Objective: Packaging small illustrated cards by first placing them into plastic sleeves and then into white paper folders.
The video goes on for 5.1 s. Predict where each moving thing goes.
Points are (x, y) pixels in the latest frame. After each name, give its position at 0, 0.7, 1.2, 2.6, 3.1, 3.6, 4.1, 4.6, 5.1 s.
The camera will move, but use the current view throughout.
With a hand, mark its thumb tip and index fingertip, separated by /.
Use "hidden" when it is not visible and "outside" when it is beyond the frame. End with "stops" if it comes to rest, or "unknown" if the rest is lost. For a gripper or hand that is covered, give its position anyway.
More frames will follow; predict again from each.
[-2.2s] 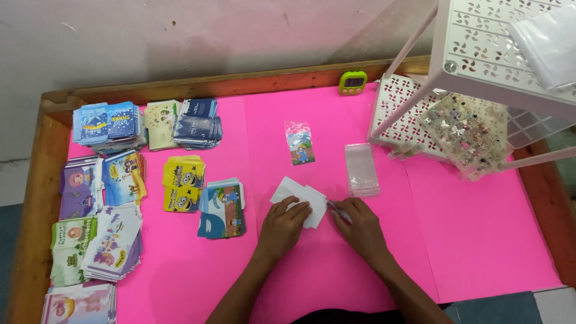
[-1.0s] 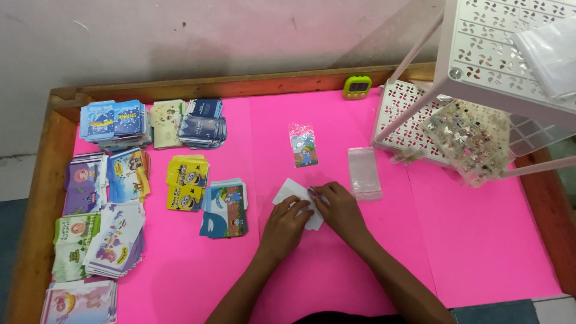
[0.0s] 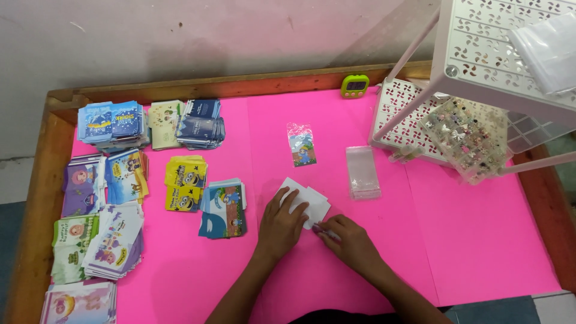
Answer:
small purple glue stick: (327, 232) (329, 201) (331, 206) (331, 199) (324, 195) (322, 198) (331, 223) (333, 215) (328, 204)
right hand: (320, 235)/(319, 228) (322, 203)/(323, 195) (326, 208)/(328, 201) (324, 201)/(326, 193) (319, 197)/(320, 190) (318, 201)/(318, 194) (325, 222)/(324, 213) (326, 218)/(327, 210) (320, 206)/(323, 198)

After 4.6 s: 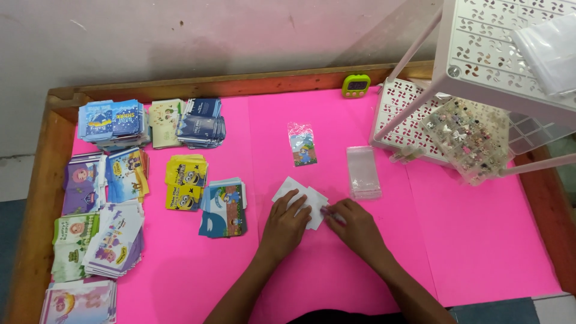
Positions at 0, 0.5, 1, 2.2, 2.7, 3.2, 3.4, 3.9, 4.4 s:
small purple glue stick: (334, 215) (330, 204) (329, 205) (338, 216) (335, 212) (330, 205) (320, 198) (319, 195) (329, 224)
left hand: (310, 215)/(310, 208) (309, 215)/(309, 209) (309, 215)/(307, 210) (298, 210)/(291, 193) (300, 209)/(293, 193) stops
right hand: (328, 218)/(328, 210) (322, 206)/(324, 198) (322, 208)/(325, 200) (331, 220)/(332, 208) (328, 215)/(331, 206) (324, 208)/(325, 199) (315, 200)/(317, 192) (313, 197)/(315, 190) (323, 228)/(325, 216)

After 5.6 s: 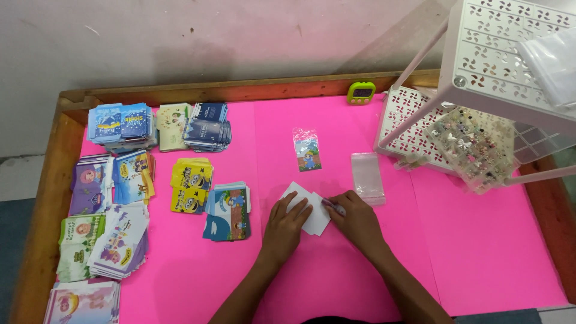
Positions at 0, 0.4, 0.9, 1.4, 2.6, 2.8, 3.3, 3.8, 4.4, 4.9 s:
small purple glue stick: (335, 207) (327, 205) (333, 235) (334, 230) (339, 219) (329, 237) (334, 230) (335, 206) (341, 213) (338, 223)
left hand: (300, 216)/(311, 207) (299, 217)/(311, 208) (299, 220)/(309, 207) (300, 216)/(309, 210) (302, 217)/(310, 210) (301, 218)/(307, 209) (304, 213)/(297, 197) stops
right hand: (328, 210)/(331, 202) (320, 206)/(323, 199) (326, 240)/(326, 232) (329, 234)/(328, 228) (334, 220)/(336, 215) (320, 240)/(322, 233) (326, 232)/(327, 225) (328, 209)/(331, 200) (332, 217)/(335, 207) (330, 226)/(333, 218)

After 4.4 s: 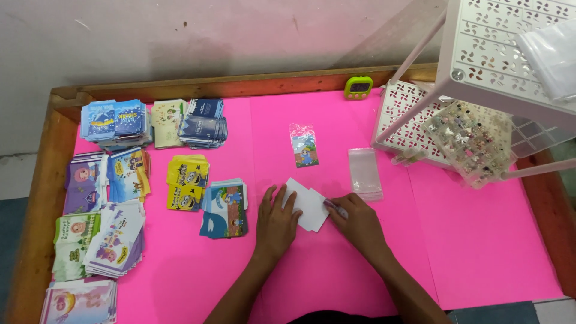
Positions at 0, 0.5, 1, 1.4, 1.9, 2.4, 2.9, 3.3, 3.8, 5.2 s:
small purple glue stick: (337, 209) (336, 220) (331, 207) (322, 198) (333, 206) (333, 219) (354, 220) (408, 188) (412, 170) (407, 171)
left hand: (301, 210)/(294, 194) (301, 209)/(294, 193) (300, 212)/(308, 208) (300, 212)/(308, 208) (302, 212)/(309, 208) (306, 212)/(310, 206) (309, 213)/(310, 203) (305, 216)/(315, 205) (322, 233)/(320, 209) (306, 232)/(318, 212)
right hand: (329, 213)/(332, 203) (327, 222)/(330, 213) (325, 211)/(328, 203) (318, 201)/(319, 193) (324, 211)/(325, 201) (325, 224)/(325, 216) (345, 226)/(344, 209) (397, 188)/(409, 182) (398, 174)/(417, 169) (330, 228)/(331, 216)

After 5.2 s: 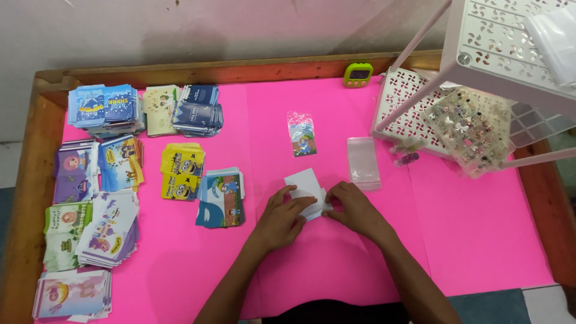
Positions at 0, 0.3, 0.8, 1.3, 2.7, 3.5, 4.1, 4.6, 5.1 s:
left hand: (303, 219)/(315, 199) (301, 220)/(314, 200) (299, 223)/(311, 199) (300, 222)/(311, 216) (314, 210)/(311, 191) (324, 213)/(312, 193) stops
right hand: (326, 216)/(328, 204) (323, 217)/(326, 215) (310, 221)/(318, 226) (335, 211)/(342, 216) (324, 203)/(323, 184) (326, 192)/(324, 190) (313, 187)/(321, 194) (324, 191)/(330, 198) (323, 190)/(329, 197)

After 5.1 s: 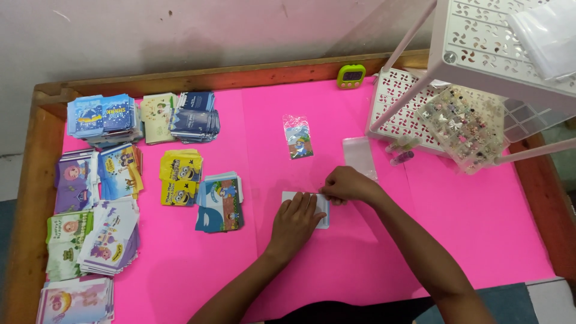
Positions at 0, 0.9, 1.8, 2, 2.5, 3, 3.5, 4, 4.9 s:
white paper folder with blue printed side: (305, 210) (306, 210) (301, 202) (304, 183) (313, 170) (316, 173) (315, 175) (312, 186) (320, 197)
left hand: (325, 213)/(314, 197) (324, 212)/(314, 196) (326, 211)/(315, 196) (330, 214)/(324, 195) (312, 195)/(304, 186) (314, 199)/(307, 190) (314, 202)/(304, 191) (317, 206)/(308, 188) (319, 205)/(315, 196)
right hand: (324, 193)/(331, 201) (328, 198)/(329, 192) (325, 206)/(325, 195) (327, 192)/(326, 185) (312, 194)/(316, 194) (319, 192)/(324, 194) (328, 186)/(328, 188) (325, 189)/(327, 178) (327, 189)/(325, 187)

